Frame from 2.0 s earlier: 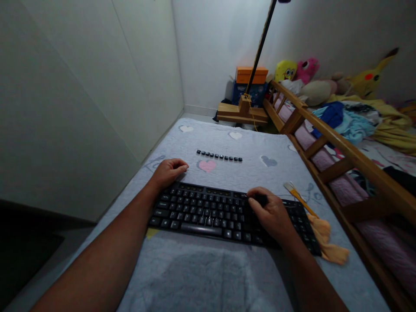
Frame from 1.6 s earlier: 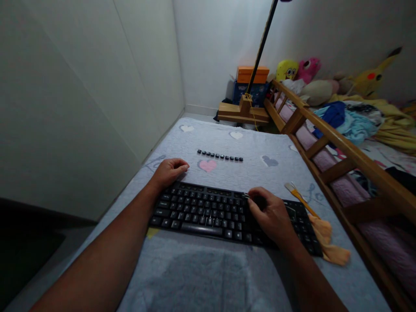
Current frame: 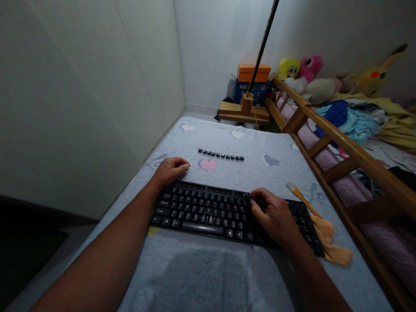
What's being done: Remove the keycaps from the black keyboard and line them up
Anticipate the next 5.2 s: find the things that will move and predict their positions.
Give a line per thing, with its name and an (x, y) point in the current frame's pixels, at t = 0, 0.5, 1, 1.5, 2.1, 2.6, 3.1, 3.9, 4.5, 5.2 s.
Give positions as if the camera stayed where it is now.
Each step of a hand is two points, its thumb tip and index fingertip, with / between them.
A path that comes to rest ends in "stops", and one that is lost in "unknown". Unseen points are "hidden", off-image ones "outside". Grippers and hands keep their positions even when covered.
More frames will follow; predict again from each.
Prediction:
wire keycap puller with black handle: (263, 203) (261, 200) (261, 199) (260, 196) (260, 190) (261, 184) (263, 191) (271, 195) (260, 191) (255, 154)
black keycap: hidden hidden hidden (245, 195) (245, 195) (248, 192) (242, 193) (241, 191) (243, 189) (246, 158)
left hand: (190, 167)/(189, 168) (190, 167)/(189, 169) (190, 167)/(189, 168) (190, 167)/(189, 168) (189, 167)/(189, 169) (190, 168)/(189, 168) (234, 198)/(238, 188) (240, 195)/(241, 192) (238, 196)/(240, 187) (189, 167)/(188, 168)
right hand: (253, 202)/(250, 200) (251, 200)/(248, 197) (252, 199)/(249, 197) (251, 196)/(248, 195) (251, 193)/(249, 192) (251, 190)/(252, 188) (252, 193)/(250, 192) (263, 197)/(260, 201) (249, 190)/(244, 189) (249, 160)/(246, 158)

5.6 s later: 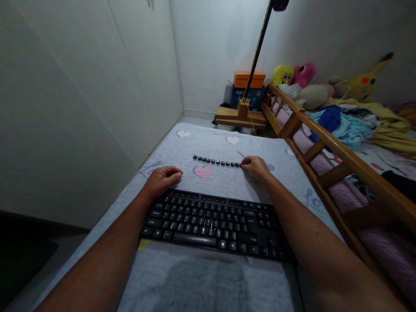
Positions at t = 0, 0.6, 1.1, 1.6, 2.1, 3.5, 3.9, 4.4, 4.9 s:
wire keycap puller with black handle: (250, 160) (251, 160) (250, 161) (270, 166) (267, 205) (263, 210) (264, 211) (261, 210) (261, 206)
right hand: (244, 166)/(241, 165) (244, 166)/(241, 165) (244, 167)/(241, 165) (271, 157)/(260, 165) (257, 204)/(254, 203) (254, 209)/(251, 209) (253, 210)/(250, 208) (252, 209)/(250, 207) (252, 205)/(251, 205)

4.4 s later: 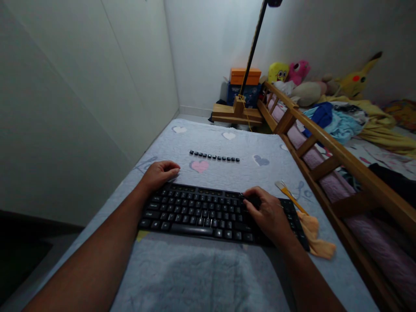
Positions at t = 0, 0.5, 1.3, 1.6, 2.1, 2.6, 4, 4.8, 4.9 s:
wire keycap puller with black handle: (255, 200) (256, 196) (257, 184) (258, 188) (253, 194) (259, 198) (251, 156) stops
black keycap: (242, 196) (242, 196) (244, 193) (243, 193) (235, 195) (230, 196) (242, 160) stops
left hand: (181, 171)/(180, 171) (181, 171)/(180, 171) (180, 171)/(179, 170) (197, 176)/(199, 170) (230, 200)/(231, 194) (229, 201)/(231, 199) (177, 165)/(175, 166) stops
right hand: (247, 200)/(245, 198) (247, 197)/(246, 197) (248, 190)/(249, 188) (248, 192)/(248, 191) (243, 197)/(241, 198) (252, 200)/(248, 201) (245, 162)/(242, 160) stops

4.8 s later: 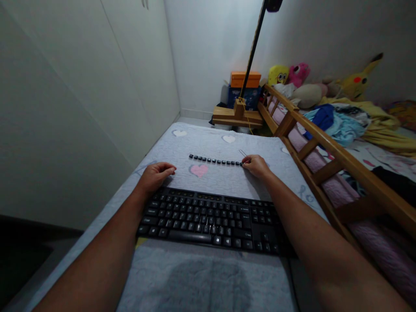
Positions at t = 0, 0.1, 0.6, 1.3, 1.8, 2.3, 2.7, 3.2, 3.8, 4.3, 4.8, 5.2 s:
wire keycap puller with black handle: (250, 159) (250, 160) (265, 160) (270, 198) (265, 206) (265, 208) (261, 204) (261, 199) (261, 189) (276, 185) (266, 197) (259, 200)
black keycap: hidden hidden hidden hidden hidden hidden (247, 201) (247, 201) (249, 199) (255, 192) (245, 202) (238, 203)
left hand: (176, 170)/(175, 171) (176, 170)/(175, 171) (176, 171)/(176, 171) (178, 172)/(176, 172) (177, 172)/(177, 172) (178, 172)/(177, 171) (178, 172)/(177, 171) (178, 172)/(177, 171) (179, 173)/(177, 172) (213, 190)/(215, 182) (236, 210)/(239, 200) (235, 210)/(236, 204)
right hand: (244, 166)/(241, 164) (244, 166)/(242, 164) (264, 154)/(256, 161) (261, 199)/(258, 197) (254, 206)/(252, 205) (256, 207)/(252, 205) (253, 206)/(251, 203) (253, 201)/(251, 201) (252, 195)/(254, 193) (262, 188)/(265, 186) (254, 202)/(253, 200) (247, 204)/(245, 203)

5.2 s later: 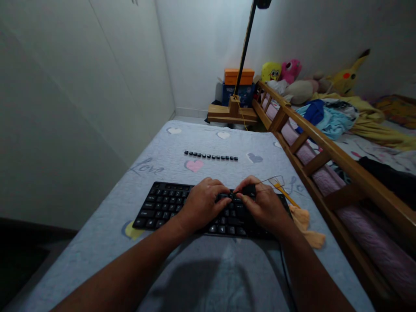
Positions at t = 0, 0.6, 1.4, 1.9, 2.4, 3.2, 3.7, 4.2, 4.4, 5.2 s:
wire keycap puller with black handle: (250, 189) (258, 192) (254, 157) (249, 154) (249, 155) (249, 155) (258, 149) (270, 187) (268, 190) (263, 197)
black keycap: (231, 193) (227, 194) (244, 161) (241, 158) stops
left hand: (228, 200)/(230, 195) (227, 199)/(228, 196) (223, 195)/(224, 192) (209, 188)/(210, 190) (208, 189)/(208, 192) (209, 189)/(208, 193) (210, 188)/(208, 193) (222, 191)/(222, 193) (234, 191)/(233, 194) (234, 193)/(232, 197)
right hand: (240, 194)/(238, 192) (251, 195)/(245, 200) (246, 163)/(245, 163) (243, 159)/(241, 159) (242, 160)/(241, 159) (243, 160)/(241, 158) (251, 150)/(247, 154) (264, 185)/(259, 188) (259, 191)/(257, 191) (254, 196)/(252, 197)

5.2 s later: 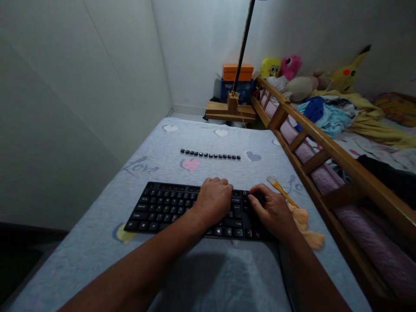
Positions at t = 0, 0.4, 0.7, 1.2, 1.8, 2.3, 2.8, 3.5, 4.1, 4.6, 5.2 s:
wire keycap puller with black handle: (261, 198) (262, 195) (260, 195) (261, 195) (265, 194) (264, 196) (263, 195) (260, 194) (258, 190) (259, 184) (256, 189)
left hand: (231, 193)/(229, 197) (232, 193)/(229, 196) (231, 194)/(229, 197) (232, 195)/(229, 197) (232, 194)/(229, 197) (231, 195)/(229, 198) (231, 195)/(229, 197) (231, 195)/(229, 198) (230, 196)/(229, 197) (231, 195)/(229, 198) (239, 199)/(240, 193)
right hand: (251, 196)/(250, 198) (253, 194)/(251, 194) (249, 194)/(250, 199) (251, 195)/(250, 197) (256, 194)/(254, 195) (256, 197)/(252, 197) (255, 196)/(251, 196) (251, 196)/(249, 195) (250, 193)/(248, 193) (249, 188)/(249, 187) (248, 193)/(246, 191)

